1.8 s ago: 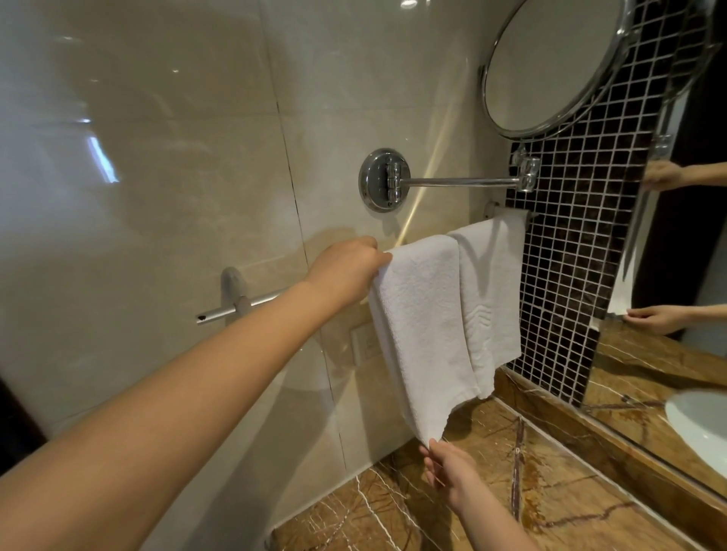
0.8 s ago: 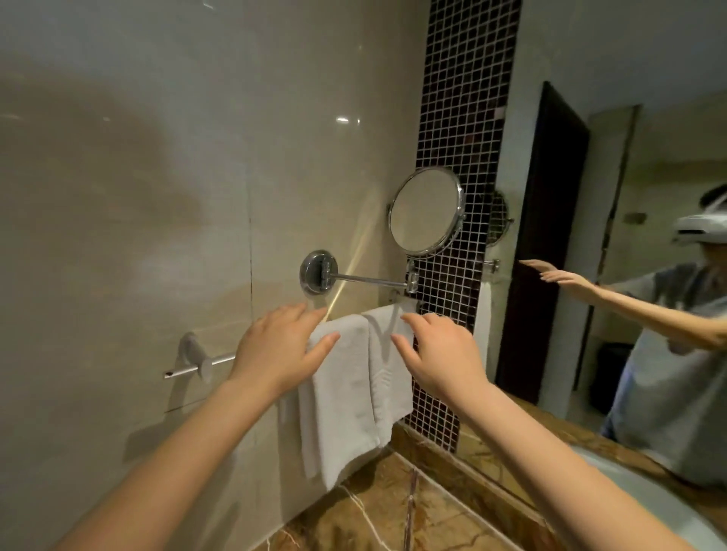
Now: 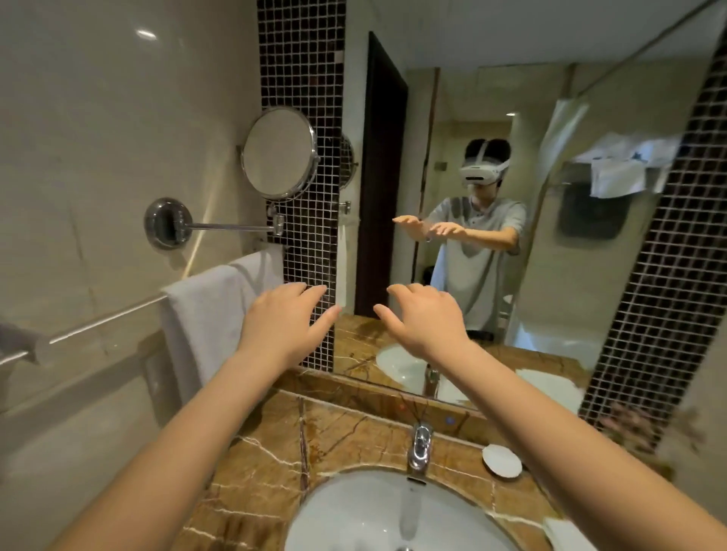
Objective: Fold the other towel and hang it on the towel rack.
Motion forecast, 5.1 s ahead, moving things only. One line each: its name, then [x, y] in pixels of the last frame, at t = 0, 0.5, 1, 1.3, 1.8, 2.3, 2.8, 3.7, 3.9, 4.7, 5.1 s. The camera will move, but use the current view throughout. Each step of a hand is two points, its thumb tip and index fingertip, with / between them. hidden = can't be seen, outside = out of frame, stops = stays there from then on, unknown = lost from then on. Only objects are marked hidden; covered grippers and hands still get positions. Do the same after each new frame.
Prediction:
white towel: [570, 536] [570, 536] [570, 536] [570, 536] [570, 536] outside outside outside outside outside outside
left hand: [338, 304]/[324, 281] [545, 372]/[526, 348] [683, 442]/[654, 407] [666, 510]/[640, 470] outside outside outside outside outside outside outside
right hand: [376, 302]/[389, 290] [590, 370]/[612, 361] [704, 447]/[720, 438] [670, 511]/[680, 488] outside outside outside outside outside outside outside

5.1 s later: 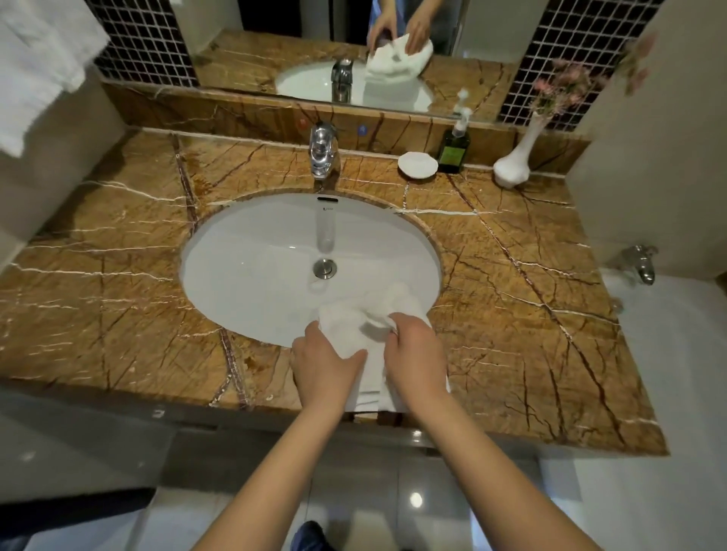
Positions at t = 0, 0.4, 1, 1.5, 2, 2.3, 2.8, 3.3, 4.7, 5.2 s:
white towel: [373, 347] [462, 361] [524, 368] [491, 370] [397, 377] [394, 378] [409, 384] [414, 395] [424, 399] [451, 399]
left hand: [365, 348]/[319, 323] [374, 359]/[347, 320] [407, 363]/[387, 321] [354, 349]/[384, 323] [226, 383]/[250, 353] [263, 368]/[264, 354] [359, 402]/[354, 350] [310, 404]/[312, 366] [454, 430]/[452, 407] [464, 413]/[457, 389]
right hand: [399, 331]/[386, 326] [503, 310]/[490, 306] [489, 333]/[497, 290] [469, 344]/[464, 318] [468, 348]/[467, 324] [463, 348]/[465, 322] [404, 371]/[403, 335] [452, 376]/[450, 340] [503, 427]/[507, 400] [534, 413]/[509, 375]

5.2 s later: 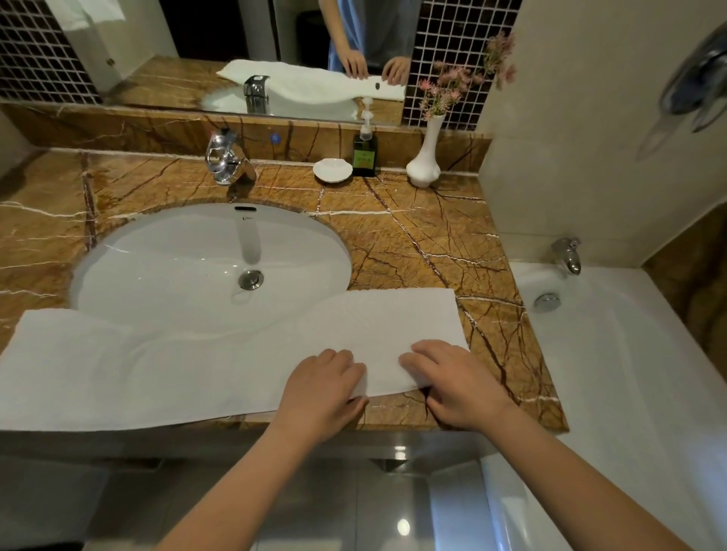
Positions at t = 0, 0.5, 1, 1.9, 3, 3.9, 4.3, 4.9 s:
white towel: [236, 366] [244, 365] [253, 361] [248, 356] [330, 359] [310, 353] [268, 358] [265, 365]
left hand: [360, 406]/[353, 383] [345, 389]/[356, 370] [313, 394]/[342, 352] [349, 359]/[343, 339] [386, 292]/[387, 288] [385, 288]/[372, 291] [342, 305]/[342, 297] [328, 282]/[331, 283]
right hand: [432, 400]/[407, 364] [447, 364]/[434, 353] [457, 376]/[443, 357] [458, 372]/[462, 376] [453, 369]/[458, 375] [472, 386]/[465, 372] [434, 374]/[431, 367] [369, 380]/[367, 363]

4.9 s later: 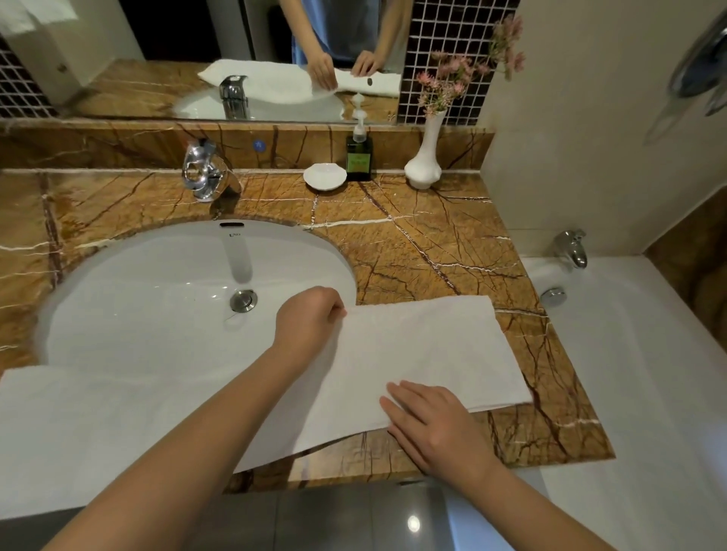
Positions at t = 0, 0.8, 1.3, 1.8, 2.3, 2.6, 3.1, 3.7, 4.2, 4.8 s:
white towel: [270, 411] [266, 399] [259, 404] [252, 397] [251, 387] [257, 384] [272, 393] [272, 403] [273, 403] [270, 395]
left hand: [333, 306]/[336, 307] [302, 324]/[282, 341] [220, 373]/[219, 376] [216, 348]/[213, 357] [238, 433]/[228, 421] [256, 440]/[255, 436] [273, 454]/[267, 441] [270, 489]/[264, 459] [268, 493]/[262, 460] [280, 349]/[278, 331]
right hand: [391, 420]/[386, 398] [393, 418]/[385, 397] [284, 457]/[276, 435] [274, 436]/[275, 427] [277, 428]/[276, 423] [275, 416]/[272, 404] [268, 423]/[271, 406] [285, 411]/[257, 381] [307, 432]/[301, 429] [301, 448]/[296, 434]

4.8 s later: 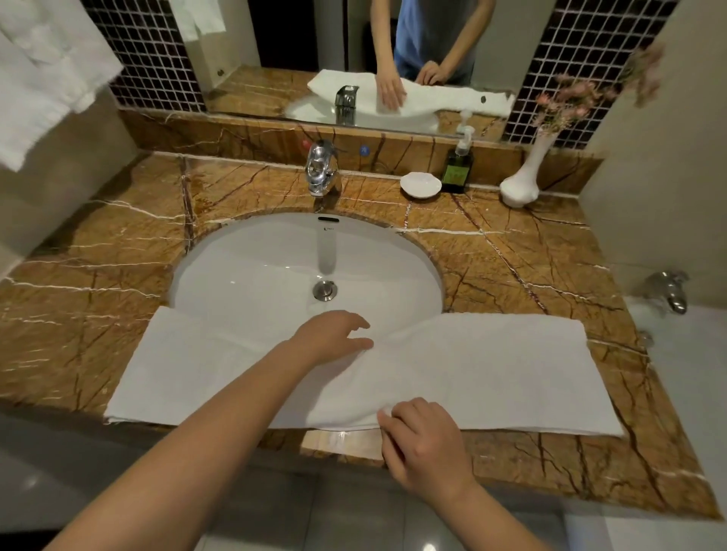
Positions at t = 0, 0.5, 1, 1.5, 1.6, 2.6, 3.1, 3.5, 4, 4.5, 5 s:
white towel: [363, 378] [358, 383] [358, 371] [365, 389] [364, 392] [399, 400] [377, 400] [341, 399] [345, 402] [376, 401] [378, 391]
left hand: [371, 339]/[368, 323] [358, 358]/[358, 364] [357, 312]/[348, 324] [278, 328]/[248, 346] [265, 333]/[251, 349] [409, 387]/[394, 345] [327, 377]/[326, 336] [202, 384]/[208, 338] [149, 411]/[146, 389] [238, 385]/[256, 345] [325, 348]/[327, 348]
right hand: [388, 433]/[384, 419] [387, 433]/[382, 418] [388, 433]/[385, 421] [397, 454]/[396, 448] [400, 455]/[395, 449] [478, 376]/[489, 337] [423, 369]/[433, 332] [249, 389]/[262, 346] [254, 389]/[267, 350] [259, 393]/[277, 355] [428, 398]/[442, 383]

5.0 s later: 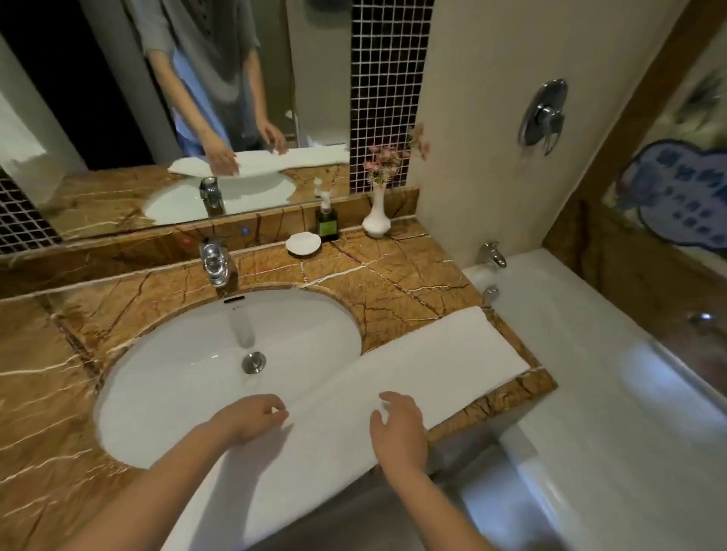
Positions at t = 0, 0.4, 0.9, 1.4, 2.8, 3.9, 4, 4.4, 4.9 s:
white towel: [341, 420] [376, 406] [354, 414] [359, 386] [268, 170] outside outside outside outside
left hand: [284, 411]/[283, 411] [349, 376]/[343, 366] [350, 381]/[335, 383] [353, 348]/[345, 353] [188, 12]/[186, 37] outside outside unknown
right hand: [377, 406]/[381, 390] [416, 436]/[426, 450] [364, 440]/[369, 458] [396, 402]/[413, 414] [341, 38]/[345, 47] outside outside outside outside

